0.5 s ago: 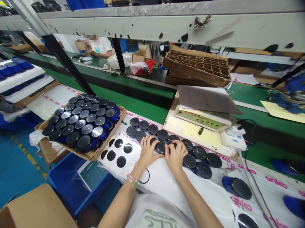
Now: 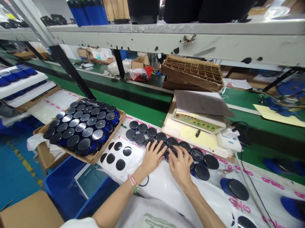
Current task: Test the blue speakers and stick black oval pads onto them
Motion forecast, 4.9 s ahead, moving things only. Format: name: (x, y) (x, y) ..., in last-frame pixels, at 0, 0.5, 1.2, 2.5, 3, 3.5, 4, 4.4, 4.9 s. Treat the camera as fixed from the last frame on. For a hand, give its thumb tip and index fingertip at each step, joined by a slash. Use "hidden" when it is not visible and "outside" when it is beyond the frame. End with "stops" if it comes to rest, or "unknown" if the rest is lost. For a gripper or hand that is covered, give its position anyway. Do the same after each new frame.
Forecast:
black oval pad: (127, 151) (127, 151) (126, 147) (161, 137) stops
black oval pad: (121, 165) (121, 165) (121, 165) (121, 165) (121, 165) (121, 165) (121, 165) (121, 165) (126, 169)
white pad backing sheet: (137, 167) (134, 168) (136, 170) (144, 169) (144, 169) (144, 169) (144, 169) (144, 169) (141, 170)
left hand: (164, 156)/(168, 147) (129, 155)/(127, 147) (127, 150)/(125, 146) (157, 143)/(160, 133) (158, 143)/(160, 132) (158, 143)/(160, 133) (158, 143)/(160, 132) (157, 137)/(158, 131) (127, 154)/(124, 155)
right hand: (172, 156)/(168, 149) (141, 167)/(133, 167) (144, 182)/(137, 171) (165, 132)/(166, 130) (165, 134)/(166, 133) (165, 134)/(167, 136) (166, 135)/(165, 136) (164, 139)/(164, 136) (124, 168)/(127, 164)

